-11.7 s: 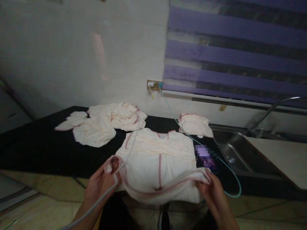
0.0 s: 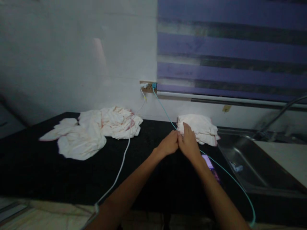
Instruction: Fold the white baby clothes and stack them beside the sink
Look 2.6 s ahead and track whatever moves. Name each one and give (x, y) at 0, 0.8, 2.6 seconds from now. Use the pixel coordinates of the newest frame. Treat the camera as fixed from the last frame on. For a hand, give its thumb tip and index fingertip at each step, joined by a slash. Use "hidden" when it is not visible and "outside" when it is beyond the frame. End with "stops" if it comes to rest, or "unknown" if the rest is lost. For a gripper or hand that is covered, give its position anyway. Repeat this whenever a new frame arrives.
right hand: (181, 135)/(183, 124) (174, 178)/(174, 166) (175, 178)/(174, 168)

